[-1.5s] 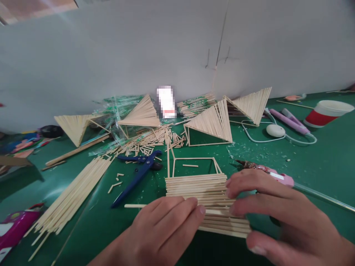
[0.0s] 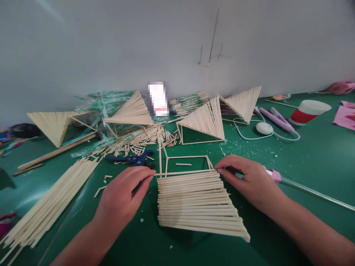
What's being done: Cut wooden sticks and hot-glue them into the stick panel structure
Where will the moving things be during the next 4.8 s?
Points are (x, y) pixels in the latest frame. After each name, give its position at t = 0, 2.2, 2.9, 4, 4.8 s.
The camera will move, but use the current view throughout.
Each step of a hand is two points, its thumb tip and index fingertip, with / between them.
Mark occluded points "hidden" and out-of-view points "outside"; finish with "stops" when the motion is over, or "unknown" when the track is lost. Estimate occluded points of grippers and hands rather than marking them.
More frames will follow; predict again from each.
wooden stick: (179, 173) (169, 162) (185, 204) (200, 202) (193, 188)
blue cutter: (133, 161) (133, 161) (133, 161) (133, 169) (146, 179)
left hand: (151, 179)/(154, 173) (137, 178)/(142, 177) (145, 215)/(152, 215) (128, 187)/(121, 158) (137, 196)/(135, 168)
right hand: (221, 169)/(215, 170) outside (158, 209)/(161, 205) (178, 206)/(183, 210) (191, 192)/(191, 191)

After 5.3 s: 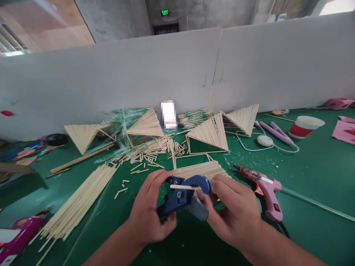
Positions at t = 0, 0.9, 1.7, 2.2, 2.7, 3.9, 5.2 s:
wooden stick: (195, 188) (194, 191) (192, 189) (188, 188) (185, 192) (186, 188) (189, 188)
left hand: (169, 208)/(173, 175) (168, 207)/(173, 180) (171, 203)/(171, 186) (165, 206)/(168, 191) stops
right hand: (204, 193)/(203, 200) (202, 196)/(205, 208) (200, 196)/(204, 209) (196, 195)/(195, 209) (191, 193)/(202, 232) (195, 196)/(201, 216) (198, 193)/(198, 209)

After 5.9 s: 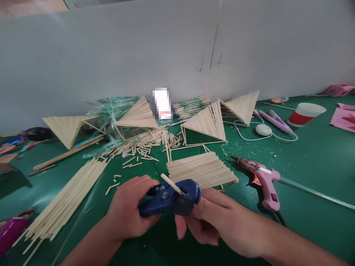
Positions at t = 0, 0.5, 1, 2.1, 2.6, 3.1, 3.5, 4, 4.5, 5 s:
wooden stick: (179, 191) (184, 191) (182, 183) (182, 184) (183, 195) (185, 216) (178, 202) (177, 201) (178, 201) (180, 199)
blue cutter: (169, 199) (171, 198) (170, 195) (169, 195) (166, 192) (159, 197) (141, 166) (148, 171) (149, 167) (149, 167)
left hand: (158, 204)/(160, 188) (156, 205)/(161, 187) (155, 203)/(158, 195) (154, 205)/(156, 198) (157, 199)/(163, 174) (155, 199)/(158, 168) (146, 172)/(131, 164) (154, 180)/(142, 161) (164, 201)/(166, 192) (157, 190)/(145, 202)
right hand: (184, 190)/(184, 233) (189, 199)/(193, 219) (188, 194)/(193, 215) (189, 194)/(193, 217) (180, 198)/(187, 214) (185, 220)/(186, 252) (181, 205)/(182, 217) (182, 204)/(175, 208) (182, 206)/(181, 215) (183, 205)/(182, 217)

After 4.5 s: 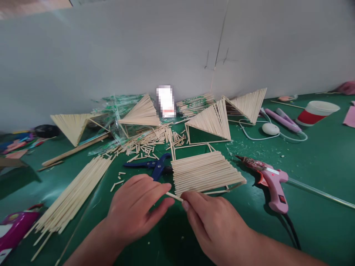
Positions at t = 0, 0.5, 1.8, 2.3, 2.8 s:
wooden stick: (182, 199) (184, 197) (174, 153) (187, 165) (198, 182)
stick panel structure: (204, 170) (204, 170) (201, 170) (207, 188) (212, 209)
left hand: (168, 199)/(171, 190) (162, 188)/(149, 200) (156, 176)/(160, 171) (162, 183)/(168, 176) (167, 188)/(175, 183)
right hand: (187, 204)/(185, 213) (187, 203)/(186, 216) (235, 171)/(235, 155) unknown

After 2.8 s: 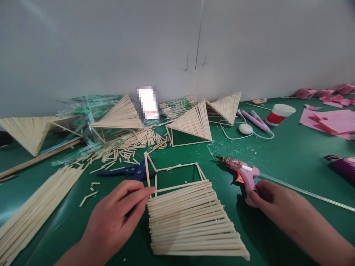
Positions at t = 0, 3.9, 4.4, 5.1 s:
wooden stick: (177, 187) (178, 190) (175, 173) (174, 174)
pink hot glue gun: (244, 174) hidden hidden (194, 213)
stick panel structure: (190, 213) (190, 213) (185, 189) (184, 191)
left hand: (144, 198)/(153, 191) (142, 187)/(144, 184) (148, 188)/(151, 184) (151, 188)/(151, 189)

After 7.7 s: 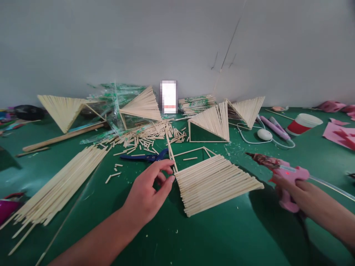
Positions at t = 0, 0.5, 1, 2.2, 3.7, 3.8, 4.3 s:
wooden stick: (197, 164) (197, 164) (199, 165) (203, 169) (204, 171) stops
stick panel structure: (210, 180) (211, 178) (213, 181) (213, 191) (214, 194) stops
left hand: (171, 177)/(174, 164) (172, 176)/(175, 164) (171, 174)/(174, 160) (175, 178)/(173, 172) (101, 165)/(97, 169) (101, 166)/(99, 170) (99, 145)/(93, 129)

